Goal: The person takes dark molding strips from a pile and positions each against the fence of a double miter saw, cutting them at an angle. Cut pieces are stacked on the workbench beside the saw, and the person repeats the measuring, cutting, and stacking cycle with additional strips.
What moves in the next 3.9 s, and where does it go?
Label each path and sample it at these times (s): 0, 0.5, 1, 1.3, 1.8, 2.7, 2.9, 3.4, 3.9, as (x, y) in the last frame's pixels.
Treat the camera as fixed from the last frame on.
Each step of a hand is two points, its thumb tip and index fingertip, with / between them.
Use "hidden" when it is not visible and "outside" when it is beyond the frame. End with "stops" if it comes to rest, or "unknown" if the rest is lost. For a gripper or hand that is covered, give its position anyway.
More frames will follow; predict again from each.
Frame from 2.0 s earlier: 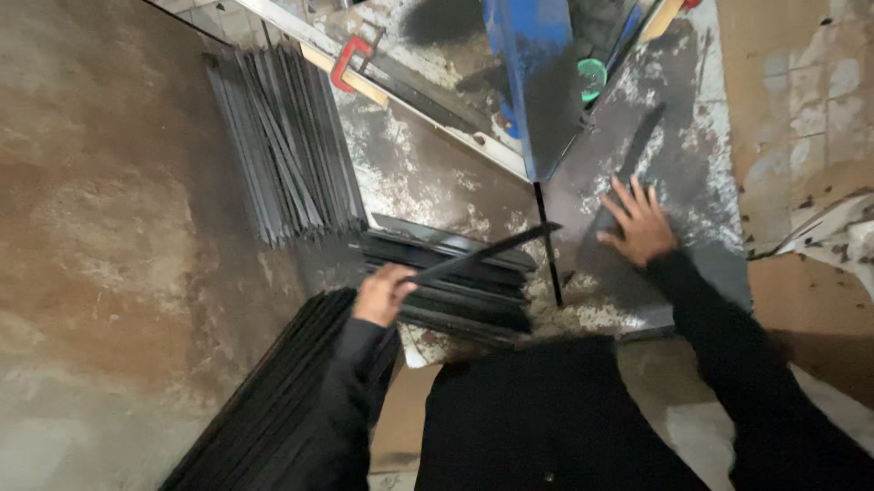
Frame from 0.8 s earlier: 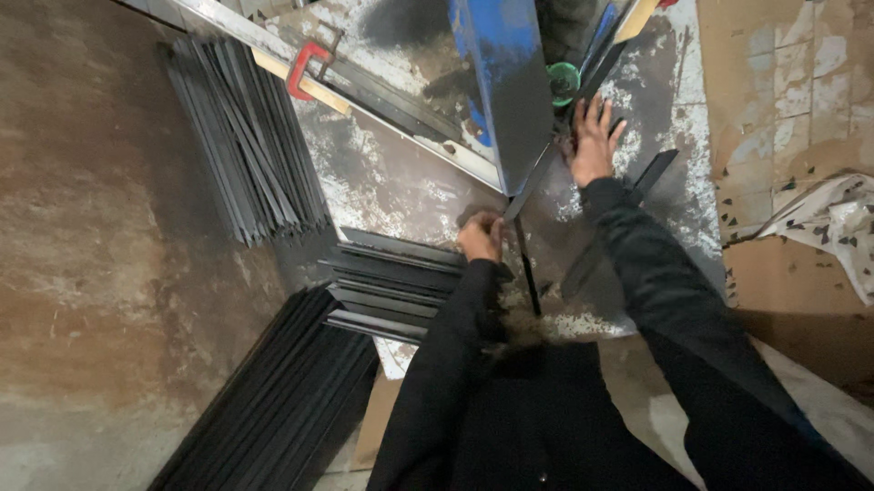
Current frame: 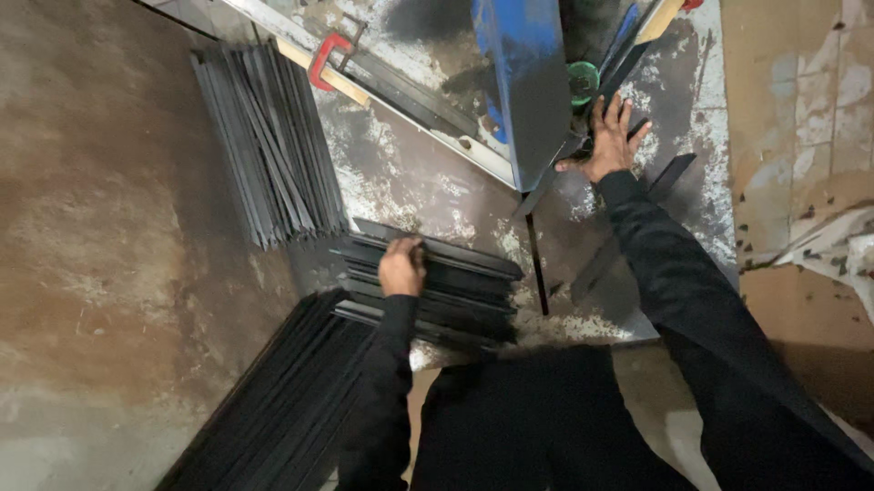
dark molding strip: (580, 131) (583, 132) (596, 217) (592, 226) (634, 279) (634, 292) stops
dark molding strip: (440, 245) (440, 245) (458, 305) (456, 320) (521, 325) (577, 216) (591, 199) (594, 194) (587, 156)
left hand: (423, 240)/(421, 228) (397, 222)/(407, 199) (418, 267)/(426, 249) (418, 286)/(420, 277) (455, 319)/(453, 315) (523, 267)/(514, 266) (531, 256)/(523, 258) (535, 252)/(528, 253) (397, 273)/(401, 238)
right hand: (545, 173)/(602, 83) (542, 169)/(595, 79) (561, 269)/(583, 200) (550, 282)/(543, 234) (573, 319)/(590, 272) (563, 203)/(584, 168) (577, 192)/(602, 146) (549, 227)/(582, 174) (538, 199)/(573, 140)

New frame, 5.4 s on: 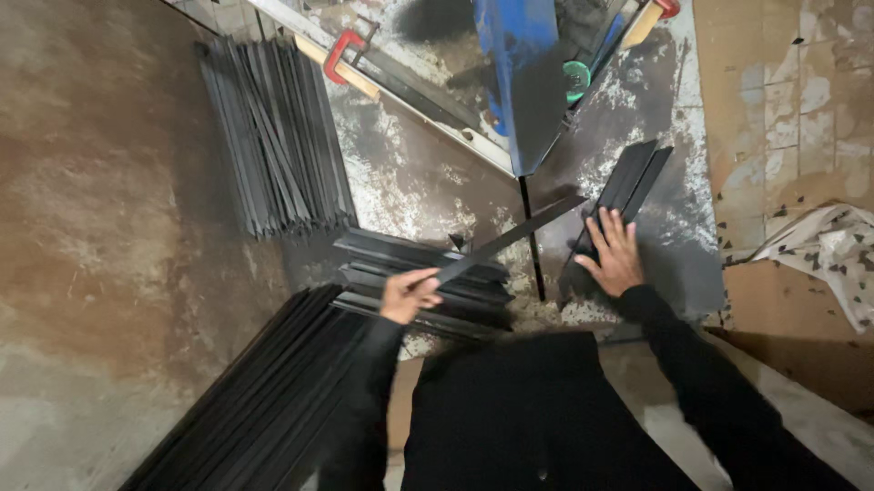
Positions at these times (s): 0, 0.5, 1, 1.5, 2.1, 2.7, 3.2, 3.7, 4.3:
dark molding strip: (505, 240) (555, 163) (571, 136) (576, 133) (566, 83) (579, 107) (600, 211) stops
dark molding strip: hidden hidden hidden hidden (427, 295) (419, 308) (439, 330) (564, 183) (573, 137)
left hand: (441, 273)/(444, 261) (508, 211)/(504, 207) (517, 202)/(509, 201) (518, 197)/(510, 196) (352, 259)/(350, 251) (368, 294)/(370, 274) (377, 354)/(375, 338) (515, 246)/(513, 236) (520, 198)/(516, 200)
right hand: (563, 246)/(578, 202) (534, 163)/(565, 122) (562, 137)/(582, 96) (535, 174)/(575, 110) (525, 129)/(559, 88) (536, 150)/(570, 103) (567, 248)/(583, 202) (545, 162)/(569, 154) (556, 134)/(584, 91)

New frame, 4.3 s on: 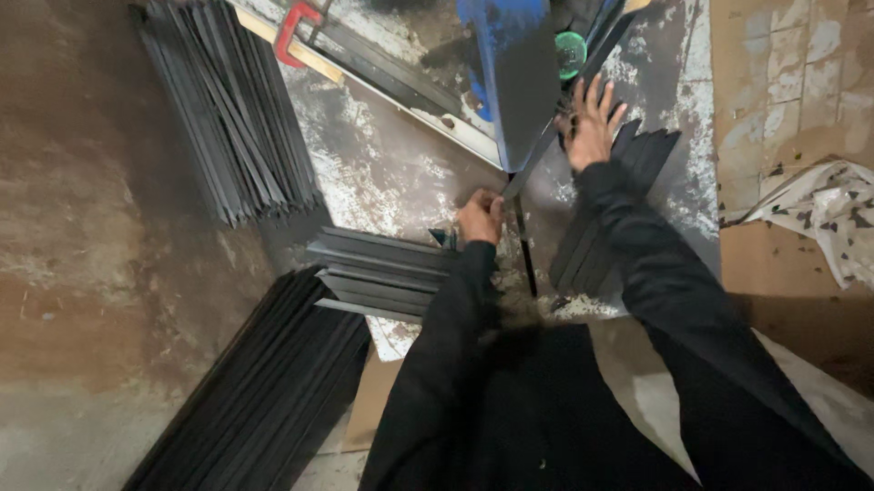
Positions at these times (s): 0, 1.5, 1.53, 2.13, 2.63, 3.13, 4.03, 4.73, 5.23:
dark molding strip: (565, 112) (580, 85) (580, 89) (594, 196) (613, 225) stops
dark molding strip: (407, 244) (407, 244) (407, 244) (445, 254) (551, 174) (567, 136) (571, 116) (586, 96) (606, 189)
dark molding strip: hidden hidden hidden hidden hidden hidden (425, 262) (439, 250) (472, 308)
left hand: (507, 184)/(503, 185) (352, 238)/(337, 187) (355, 233)/(340, 183) (383, 237)/(383, 224) (493, 217)/(491, 214) (514, 197)/(502, 195) (400, 256)/(396, 243) (367, 229)/(369, 212) (393, 305)/(399, 297)
right hand: (546, 108)/(577, 56) (530, 132)/(569, 79) (531, 136)/(569, 82) (561, 224)/(582, 173) (532, 172)/(555, 133) (542, 142)/(570, 93) (527, 171)/(580, 81) (534, 151)/(587, 64) (570, 242)/(588, 182)

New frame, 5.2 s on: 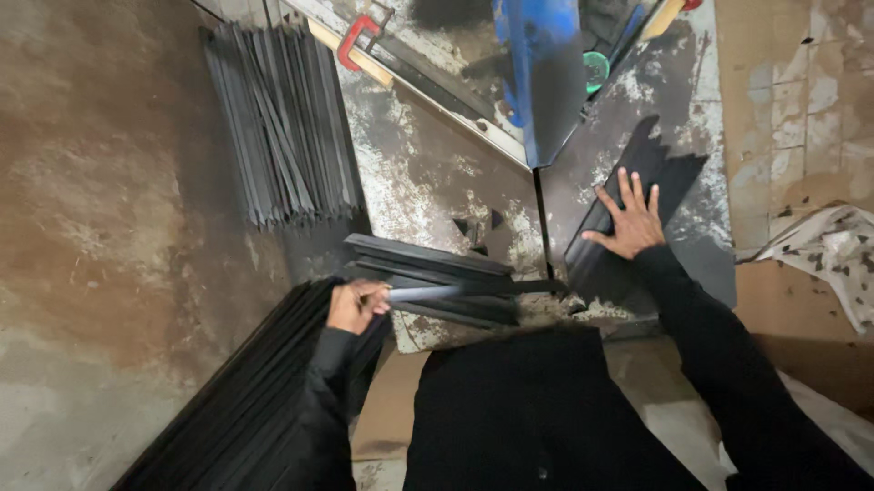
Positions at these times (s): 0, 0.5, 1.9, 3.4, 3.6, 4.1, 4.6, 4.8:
dark molding strip: (609, 191) (622, 208) stops
dark molding strip: (471, 289) (565, 177) (587, 117) (620, 197) stops
dark molding strip: hidden (425, 255) (425, 255) (500, 241) (554, 203) (574, 156) (592, 137) (594, 137)
left hand: (393, 281)/(399, 275) (511, 224)/(511, 223) (393, 237)/(386, 227) (426, 265)/(430, 261) (512, 248)/(506, 262) (526, 211)/(520, 205) (539, 193)/(530, 193) (537, 193)/(529, 194)
right hand: (572, 232)/(590, 175) (550, 173)/(579, 131) (540, 162)/(578, 93) (592, 216)/(603, 189) (567, 181)/(591, 155) (569, 143)/(597, 104) (572, 153)/(606, 96) (553, 168)/(588, 118)

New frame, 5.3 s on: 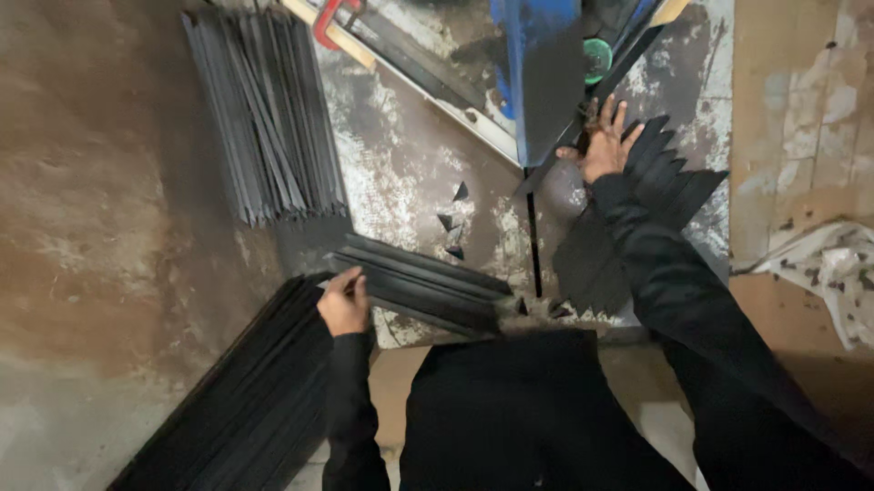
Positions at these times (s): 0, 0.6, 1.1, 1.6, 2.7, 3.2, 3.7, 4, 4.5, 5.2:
dark molding strip: (593, 109) (594, 111) (611, 200) (614, 215) stops
dark molding strip: (430, 263) (430, 263) (452, 293) (466, 290) (596, 140) (594, 132) (592, 79) (593, 116) (601, 205) (602, 209)
dark molding strip: hidden hidden hidden hidden hidden (418, 259) (418, 259) (418, 259) (444, 298) (558, 227)
left hand: (364, 265)/(360, 259) (338, 260)/(332, 215) (388, 271)/(387, 252) (389, 296)/(392, 289) (535, 202)/(533, 205) (427, 295)/(421, 291) (363, 300)/(357, 291) (340, 294)/(334, 249) (383, 280)/(382, 257) (506, 288)/(518, 259)
right hand: (540, 150)/(587, 87) (535, 153)/(580, 92) (558, 256)/(578, 195) (639, 233)/(668, 204) (570, 161)/(611, 105) (556, 168)/(608, 99) (543, 119)/(598, 42) (537, 165)/(585, 92) (563, 253)/(577, 199) (540, 231)/(572, 190)

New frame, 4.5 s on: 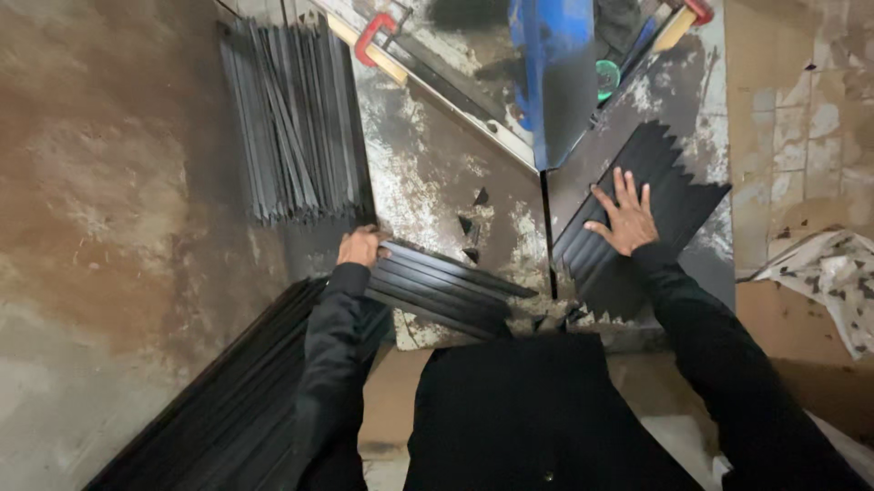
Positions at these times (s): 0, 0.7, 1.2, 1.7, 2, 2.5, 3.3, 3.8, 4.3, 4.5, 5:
dark molding strip: (455, 266) (564, 198) (581, 145) (598, 124) (597, 126) (593, 130) (591, 127) (599, 172) (609, 174) stops
dark molding strip: hidden (427, 270) (427, 270) (427, 270) (427, 270) (427, 270) (427, 270) (433, 272) (501, 207) (543, 197) (570, 153)
left hand: (398, 245)/(398, 223) (515, 256)/(526, 225) (534, 208)/(548, 183) (554, 186)/(560, 170) (549, 193)/(555, 171) (443, 322)/(436, 317) (375, 300)/(371, 256) (376, 243)/(381, 228) (431, 243)/(440, 219) (487, 247)/(502, 215) (520, 213)/(530, 196)
right hand: (569, 218)/(581, 170) (547, 198)/(576, 159) (559, 158)/(593, 110) (570, 145)/(612, 89) (553, 170)/(588, 110) (551, 173)/(585, 117) (538, 173)/(576, 111) (554, 217)/(578, 162) (581, 179)/(602, 156) (541, 186)/(567, 156) (559, 150)/(585, 113)

